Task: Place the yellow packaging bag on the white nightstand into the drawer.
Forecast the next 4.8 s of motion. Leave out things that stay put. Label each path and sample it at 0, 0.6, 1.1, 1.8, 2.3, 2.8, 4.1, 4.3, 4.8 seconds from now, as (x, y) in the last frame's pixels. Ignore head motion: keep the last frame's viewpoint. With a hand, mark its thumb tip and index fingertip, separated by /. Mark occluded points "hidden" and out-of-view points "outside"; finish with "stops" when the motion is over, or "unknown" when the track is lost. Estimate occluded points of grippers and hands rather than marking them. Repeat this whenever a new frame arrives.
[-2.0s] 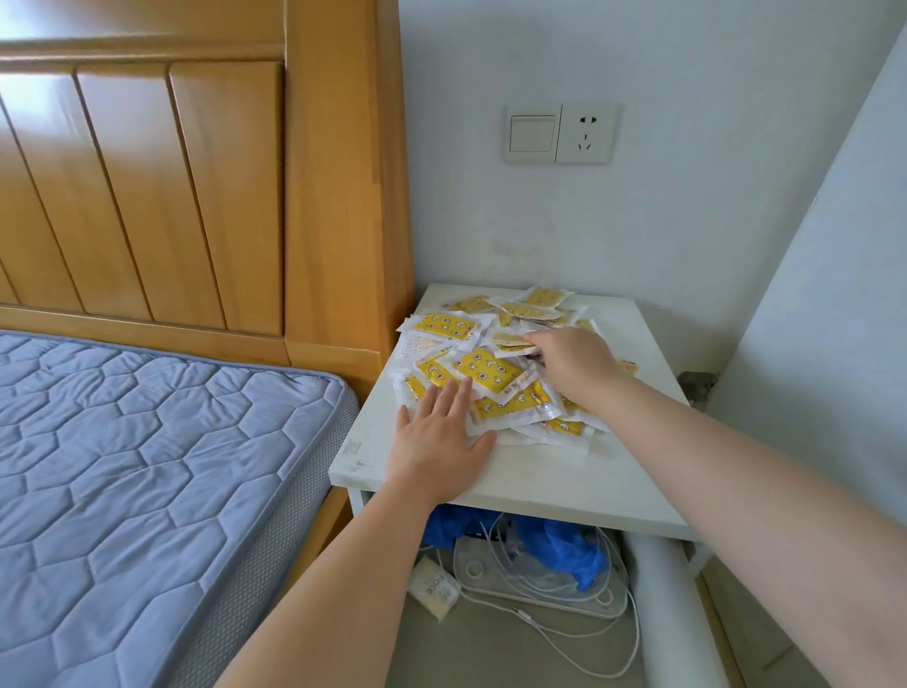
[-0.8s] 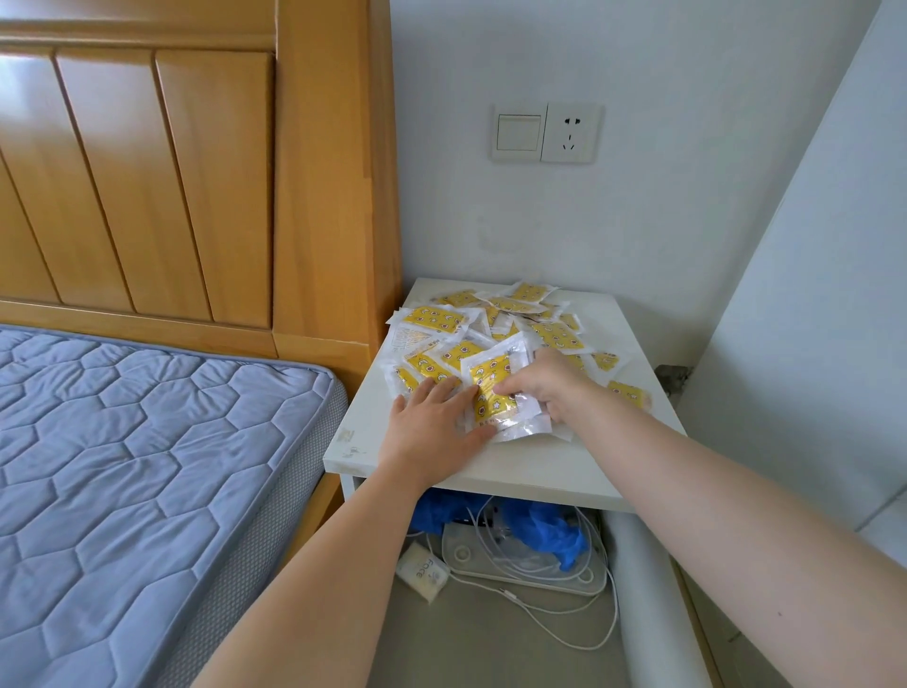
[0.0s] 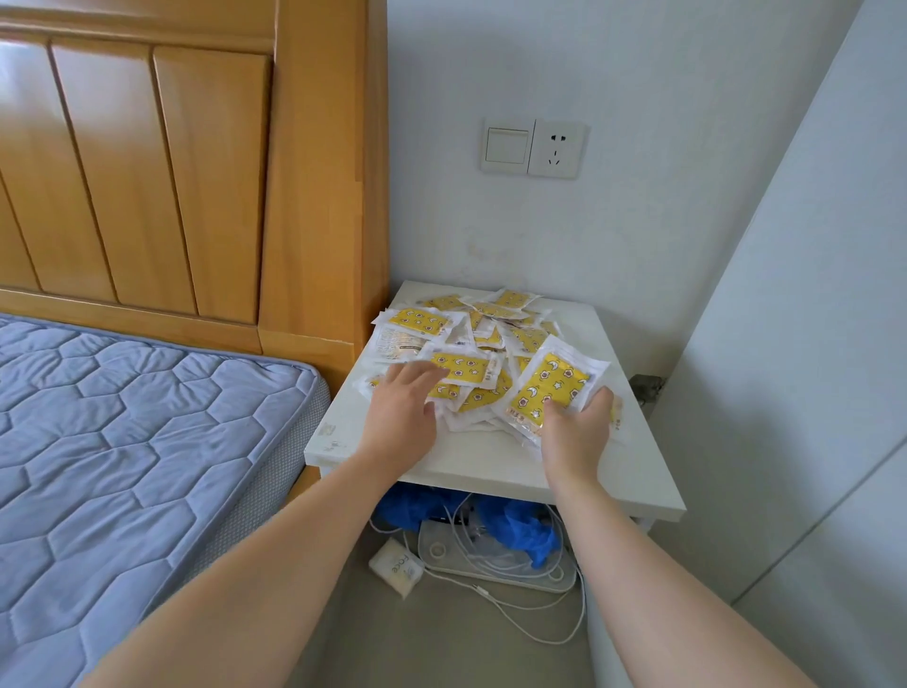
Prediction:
bunch of yellow packets: (550, 387) (548, 391) (548, 391) (547, 390) (552, 385) (542, 458) (449, 649) (448, 644) (444, 653)
bunch of yellow packets: (459, 367) (461, 378) (455, 391) (453, 397) (444, 374) (435, 454) (398, 566) stops
left hand: (425, 398)/(443, 362) (449, 384)/(447, 362) (447, 390)/(426, 377) (450, 410)/(440, 361) (440, 374)/(435, 365) (430, 454)/(430, 435) (381, 560)/(385, 530) stops
right hand: (552, 404)/(573, 387) (553, 404)/(569, 387) (552, 405)/(569, 390) (549, 403)/(567, 383) (552, 400)/(569, 379) (538, 465)/(563, 436) (457, 654)/(460, 641) (456, 643)/(471, 628) (455, 659)/(479, 620)

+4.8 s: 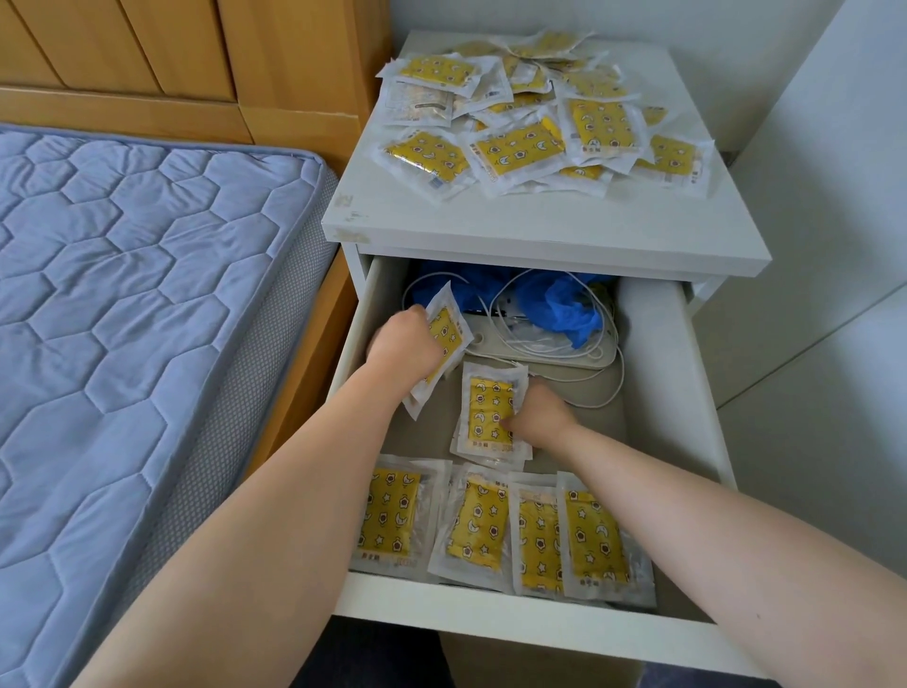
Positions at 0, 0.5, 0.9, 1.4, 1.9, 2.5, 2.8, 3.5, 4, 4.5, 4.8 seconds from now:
bunch of yellow packets: (490, 413) (493, 423) (493, 423) (493, 423) (486, 415) (485, 423) (480, 432) stops
bunch of yellow packets: (441, 342) (477, 349) (474, 374) (432, 413) (427, 426) (432, 427) (431, 429) (424, 427) stops
left hand: (425, 344)/(425, 315) (474, 345)/(472, 329) (463, 364)/(464, 351) (413, 367)/(421, 342) (419, 407)/(431, 376) (424, 427)/(426, 370) (424, 433)/(425, 383) (493, 306)/(502, 291) (506, 188)/(502, 140) (512, 191)/(503, 139) (514, 192)/(504, 139)
right hand: (499, 421)/(519, 393) (504, 333)/(498, 335) (497, 354)/(497, 350) (444, 386)/(446, 389) (495, 420)/(495, 375) (491, 441)/(484, 373) (488, 450)/(471, 382) (568, 292)/(548, 262) (614, 216)/(634, 170) (655, 141)/(684, 120) (613, 94)/(658, 106)

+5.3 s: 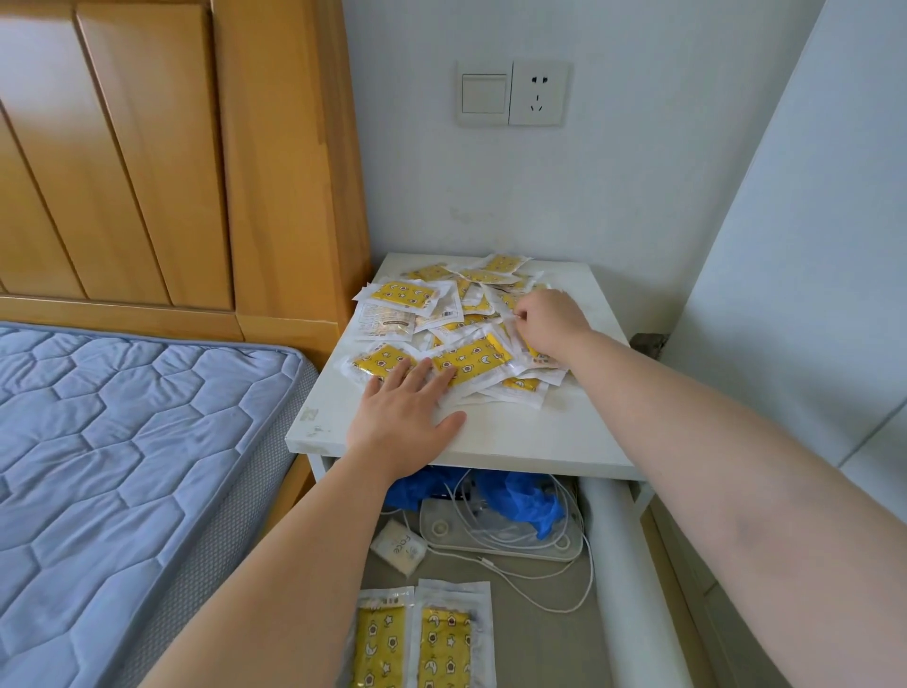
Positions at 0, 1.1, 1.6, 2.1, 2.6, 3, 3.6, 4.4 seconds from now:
bunch of yellow packets: (531, 345) (541, 341) (544, 341) (565, 341) (585, 370) (581, 366) (575, 369) (572, 367)
bunch of yellow packets: (471, 359) (471, 359) (471, 359) (471, 359) (469, 377) (466, 379) (383, 401) (388, 393)
left hand: (461, 404)/(453, 356) (461, 404)/(453, 356) (461, 405)/(452, 357) (459, 405)/(451, 358) (451, 384)/(442, 379) (475, 387)/(442, 348) (407, 378)/(411, 366) (410, 395)/(400, 352)
right hand: (531, 319)/(528, 333) (517, 334)/(560, 330) (520, 332)/(562, 322) (544, 334)/(550, 337) (595, 355)/(596, 360) (586, 352)/(591, 360) (580, 352)/(586, 358) (578, 352)/(586, 358)

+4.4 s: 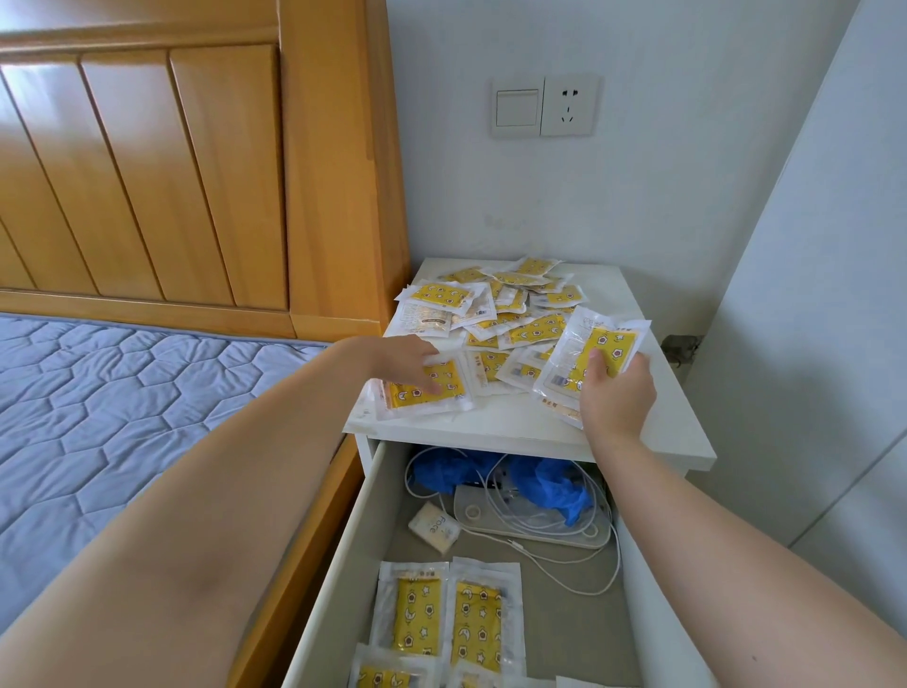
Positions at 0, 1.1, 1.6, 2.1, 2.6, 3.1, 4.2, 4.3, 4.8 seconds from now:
bunch of yellow packets: (598, 359) (614, 447) (560, 573) (552, 602) (551, 618) (533, 632) (533, 632) (533, 632) (535, 624)
bunch of yellow packets: (427, 384) (468, 519) (443, 551) (457, 562) (457, 556) (487, 559) (589, 601) (595, 615) (601, 630)
left hand: (448, 384)/(438, 346) (473, 502)/(475, 492) (438, 528)/(436, 539) (448, 543)/(446, 538) (452, 537)/(445, 530) (489, 545)/(479, 541) (472, 606)/(473, 557) stops
right hand: (604, 347)/(613, 352) (608, 423)/(610, 422) (565, 558)/(565, 558) (559, 585)/(571, 593) (530, 627)/(546, 563) (510, 544)/(507, 516) (587, 562)/(578, 556) (583, 570)/(576, 547) (532, 609)/(541, 550)

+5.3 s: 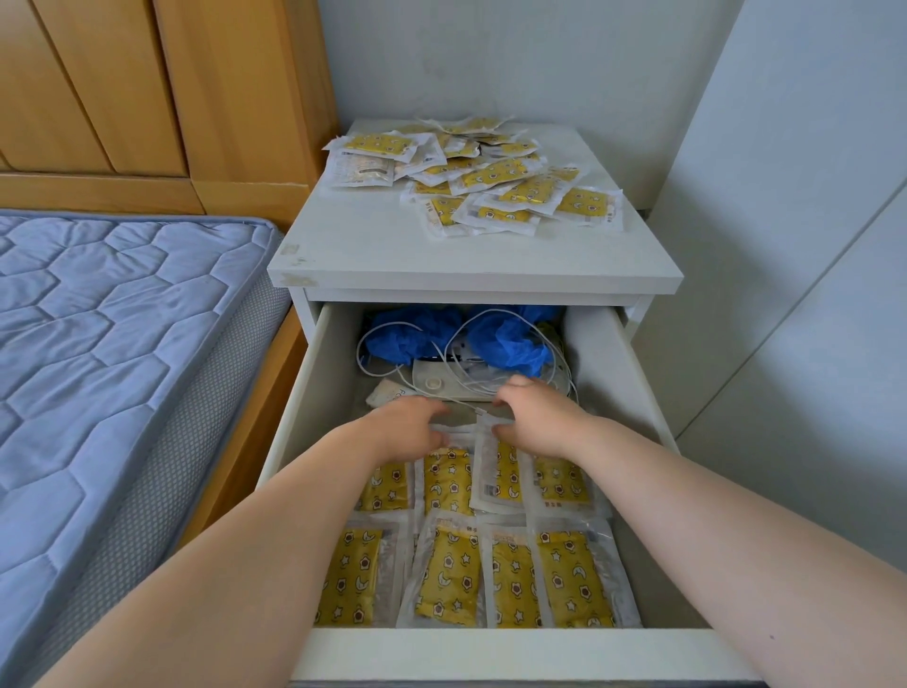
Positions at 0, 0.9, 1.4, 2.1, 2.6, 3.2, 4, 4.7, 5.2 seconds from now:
bunch of yellow packets: (584, 203) (584, 203) (584, 203) (563, 217) (583, 121) (495, 176) (533, 131) (594, 175) (595, 171)
bunch of yellow packets: (530, 190) (530, 190) (530, 190) (497, 203) (486, 202) (486, 202) (486, 202) (490, 213) (499, 227)
left hand: (450, 431)/(451, 398) (462, 238)/(470, 198) (461, 238)/(467, 192) (473, 238)/(476, 200) (480, 233)/(470, 190) (480, 231)/(469, 189) (477, 233)/(466, 192) (467, 208)/(457, 213) (522, 216)/(468, 192)
right hand: (489, 424)/(489, 397) (561, 235)/(553, 213) (543, 236)/(519, 202) (545, 230)/(573, 192) (589, 121)/(596, 131) (494, 165)/(525, 160) (538, 121)/(546, 131) (578, 171)/(576, 156) (581, 171)/(573, 158)

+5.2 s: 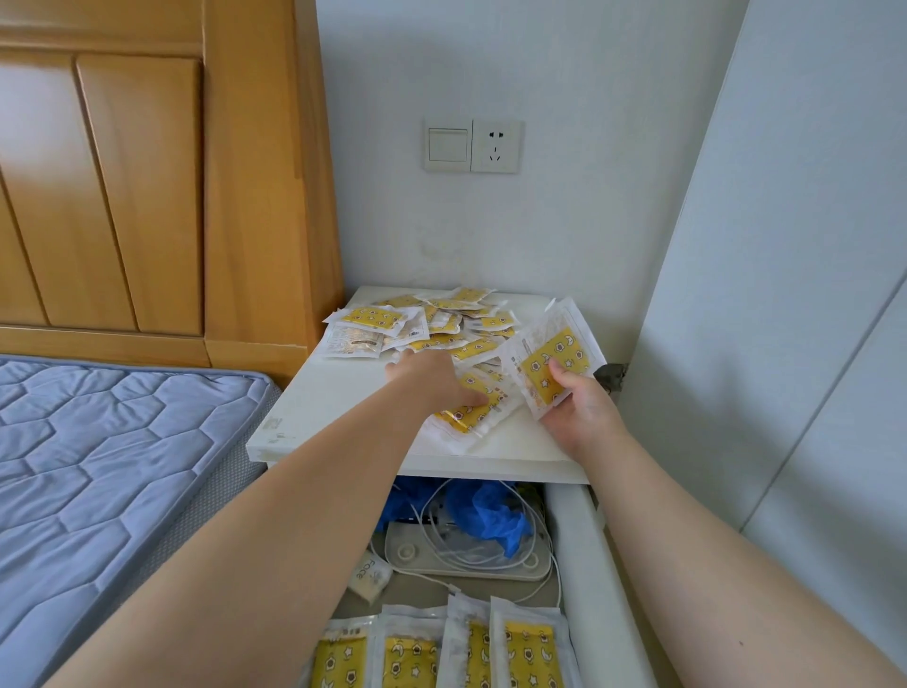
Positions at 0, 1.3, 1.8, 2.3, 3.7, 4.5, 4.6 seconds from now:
bunch of yellow packets: (554, 362) (512, 427) (440, 619) outside outside stops
bunch of yellow packets: (471, 404) (380, 546) (349, 569) (354, 570) outside outside outside
left hand: (492, 395)/(446, 368) (389, 519)/(396, 503) (367, 540)/(360, 518) (360, 518)/(355, 499) outside outside outside/(384, 687)
right hand: (542, 361)/(534, 350) (506, 437)/(504, 405) (442, 619)/(418, 607) outside (422, 677)/(414, 672) outside outside

